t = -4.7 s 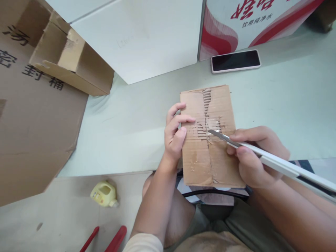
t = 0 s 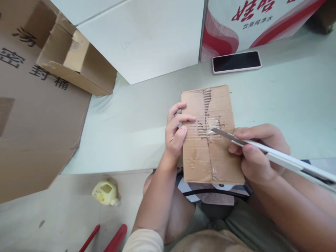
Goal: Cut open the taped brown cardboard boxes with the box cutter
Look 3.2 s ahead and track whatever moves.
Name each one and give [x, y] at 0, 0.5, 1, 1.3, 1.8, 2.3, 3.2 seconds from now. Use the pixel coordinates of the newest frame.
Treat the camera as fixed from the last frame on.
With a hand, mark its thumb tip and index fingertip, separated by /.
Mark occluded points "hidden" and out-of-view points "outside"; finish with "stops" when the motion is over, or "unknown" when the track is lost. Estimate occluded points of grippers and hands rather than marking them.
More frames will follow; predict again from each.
white box cutter: [276, 156] [261, 141] [261, 134] [251, 135] [263, 130] [260, 124] [261, 112]
small brown cardboard box: [211, 135] [194, 121] [200, 110] [201, 106] [203, 104] [211, 98] [209, 101]
left hand: [187, 129]/[194, 122] [164, 118]/[168, 112] [173, 113]/[171, 109] [172, 107]/[176, 109] [179, 112]/[177, 109] [189, 100]/[181, 108] [206, 134]/[198, 116]
right hand: [241, 144]/[234, 136] [235, 119]/[237, 118] [231, 124]/[235, 122] [229, 131]/[234, 119] [240, 124]/[247, 114] [238, 121]/[247, 106] [239, 111]/[255, 93]

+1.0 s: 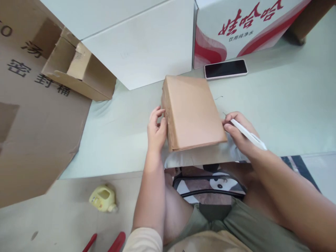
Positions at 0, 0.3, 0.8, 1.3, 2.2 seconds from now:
white box cutter: [247, 134] [237, 134] [248, 130] [245, 124] [247, 114]
small brown cardboard box: [193, 113] [194, 109] [195, 108] [202, 102] [201, 105]
left hand: [168, 116]/[167, 113] [167, 111]/[171, 113] [174, 115]/[172, 113] [182, 105]/[176, 112] [199, 135]/[192, 119]
right hand: [221, 126]/[225, 124] [218, 131]/[224, 121] [227, 125]/[235, 116] [225, 122]/[234, 109] [227, 113]/[241, 97]

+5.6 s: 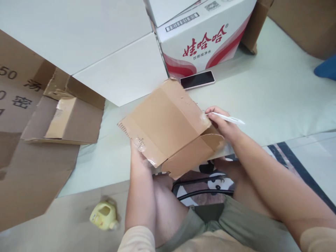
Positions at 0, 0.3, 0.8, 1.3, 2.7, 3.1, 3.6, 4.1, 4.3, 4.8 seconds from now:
white box cutter: [227, 118] [231, 116] [225, 117] [226, 117] [224, 115] [228, 113] [223, 113] [224, 117] [225, 117] [219, 119]
small brown cardboard box: [171, 127] [164, 125] [160, 126] [164, 128] [172, 125] [174, 125] [177, 122] stops
right hand: [205, 114]/[206, 115] [208, 113]/[207, 115] [206, 114]/[205, 117] [206, 114]/[201, 114] [206, 115]/[210, 116] [210, 114]/[213, 115] [213, 113]/[215, 111] [213, 113]/[215, 112] [214, 113]/[215, 112] [208, 117]/[210, 113]

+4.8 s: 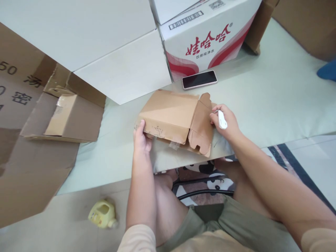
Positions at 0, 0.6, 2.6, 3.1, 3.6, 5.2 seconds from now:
white box cutter: [222, 119] [227, 113] outside outside [252, 82] [72, 142]
small brown cardboard box: [177, 121] [169, 107] [335, 50] outside [279, 22] [279, 22]
small brown cardboard box: [65, 118] [65, 118] [65, 118] [65, 118] [65, 118] [63, 133]
left hand: [145, 119]/[144, 118] [130, 121]/[134, 115] [149, 119]/[144, 133] [153, 118]/[148, 130] [152, 118]/[146, 130] [75, 164]/[89, 171]
right hand: [210, 117]/[212, 112] [211, 110]/[213, 107] outside outside/[334, 30] [236, 80]/[235, 76] [63, 141]/[60, 140]

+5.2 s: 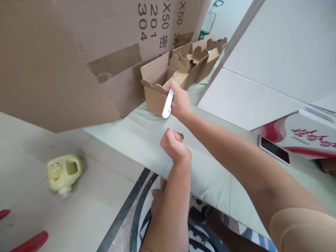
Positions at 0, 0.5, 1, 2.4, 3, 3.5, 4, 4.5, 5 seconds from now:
white box cutter: [168, 104] [306, 237] [331, 231] outside outside outside outside [303, 207] [333, 226]
small brown cardboard box: [160, 87] [221, 162] [276, 169] [282, 184] [289, 185] [291, 188] [285, 184] [264, 172] [284, 180]
left hand: [166, 127]/[171, 144] [179, 120]/[186, 118] [254, 143]/[241, 142] [252, 156]/[240, 142] [279, 168]/[269, 160] [276, 170]/[272, 164] [266, 159]/[259, 153] [244, 148]/[239, 141] [268, 157]/[251, 156]
right hand: [164, 97]/[166, 94] [271, 197]/[284, 208] [308, 201]/[321, 203] [311, 213]/[322, 213] outside [330, 223]/outside outside [291, 189]/[279, 188] [316, 200]/[313, 198]

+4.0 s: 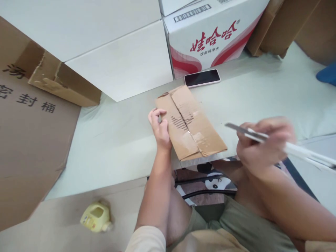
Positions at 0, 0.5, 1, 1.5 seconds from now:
white box cutter: [284, 146] [223, 125] [239, 126] [244, 120]
small brown cardboard box: [190, 124] [181, 122] [193, 118] [193, 115]
left hand: [164, 117]/[163, 113] [155, 117]/[152, 112] [163, 114]/[167, 117] unknown
right hand: [260, 130]/[241, 136] [205, 120]/[206, 122] [218, 116]/[225, 112] [224, 111]/[232, 109]

